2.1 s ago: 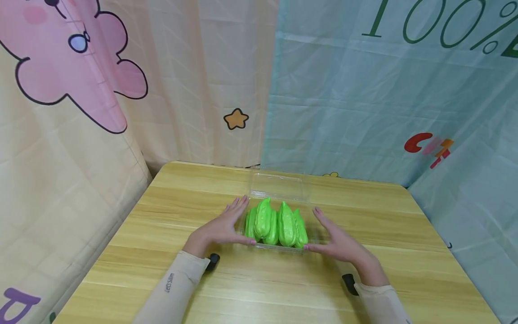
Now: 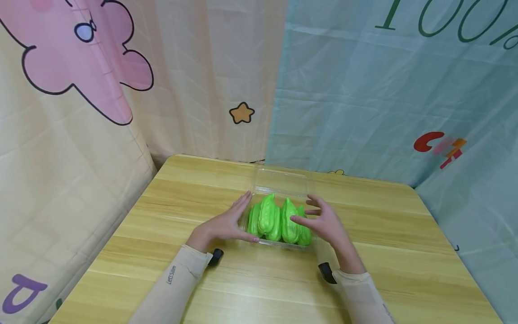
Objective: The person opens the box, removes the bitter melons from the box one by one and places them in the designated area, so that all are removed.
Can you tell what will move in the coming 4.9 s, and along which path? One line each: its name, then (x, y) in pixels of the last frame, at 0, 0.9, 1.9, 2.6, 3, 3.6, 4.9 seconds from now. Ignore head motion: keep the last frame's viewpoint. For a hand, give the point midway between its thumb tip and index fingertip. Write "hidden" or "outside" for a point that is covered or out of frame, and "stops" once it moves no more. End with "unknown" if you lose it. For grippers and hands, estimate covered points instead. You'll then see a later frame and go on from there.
green bitter melon: (290, 220) (290, 220) (289, 220) (299, 215) (311, 211) (329, 208) (344, 218)
right hand: (299, 206) (294, 207) (286, 215) (295, 212) (307, 207) (325, 204) (343, 215)

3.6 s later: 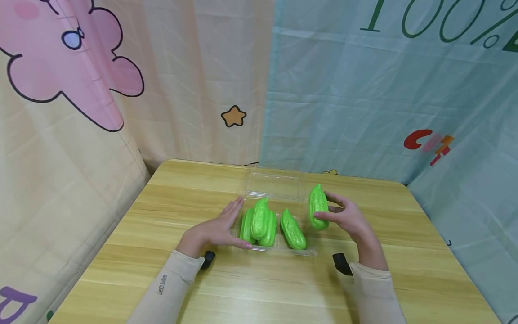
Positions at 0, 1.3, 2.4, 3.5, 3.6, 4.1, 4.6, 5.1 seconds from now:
green bitter melon: (319, 207) (335, 217) (370, 226) (366, 224) stops
right hand: (318, 204) (336, 215) (371, 225) (377, 205) (375, 201) (358, 194) (338, 197) (315, 205)

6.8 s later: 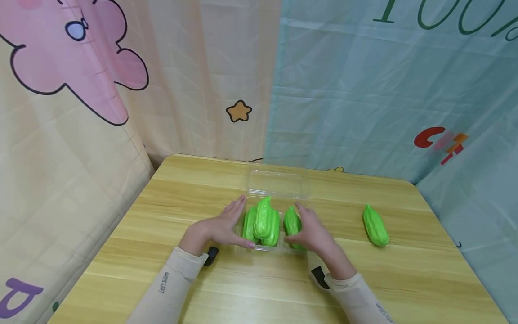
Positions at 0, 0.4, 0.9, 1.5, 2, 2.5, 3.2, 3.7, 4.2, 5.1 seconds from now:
green bitter melon: (293, 227) (290, 227) (290, 227) (293, 224) (299, 217) (314, 210) (337, 208) (350, 213) (358, 220) (360, 223)
right hand: (289, 222) (286, 225) (283, 224) (287, 220) (294, 214) (311, 205) (334, 203) (346, 208) (354, 215) (357, 218)

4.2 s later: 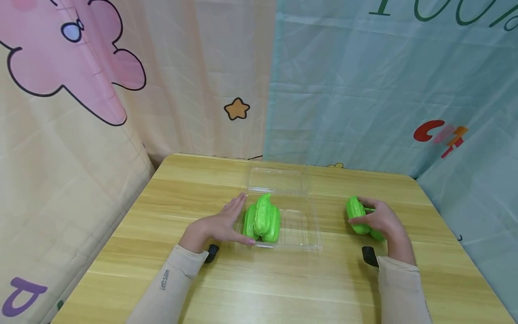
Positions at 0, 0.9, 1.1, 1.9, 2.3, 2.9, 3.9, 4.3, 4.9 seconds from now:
right hand: (354, 211) (357, 214) (356, 215) (357, 217) (354, 217) (343, 197) (324, 194) (318, 196) (304, 202)

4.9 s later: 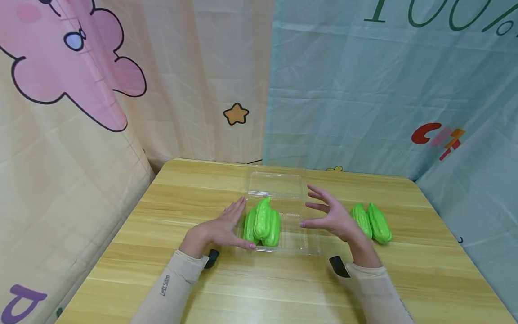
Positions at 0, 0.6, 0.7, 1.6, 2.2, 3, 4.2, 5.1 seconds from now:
green bitter melon: (274, 229) (274, 229) (274, 229) (274, 229) (274, 229) (273, 228) (277, 225) (301, 210)
right hand: (303, 205) (291, 211) (290, 212) (277, 221) (274, 224) (269, 226) (274, 221) (301, 206)

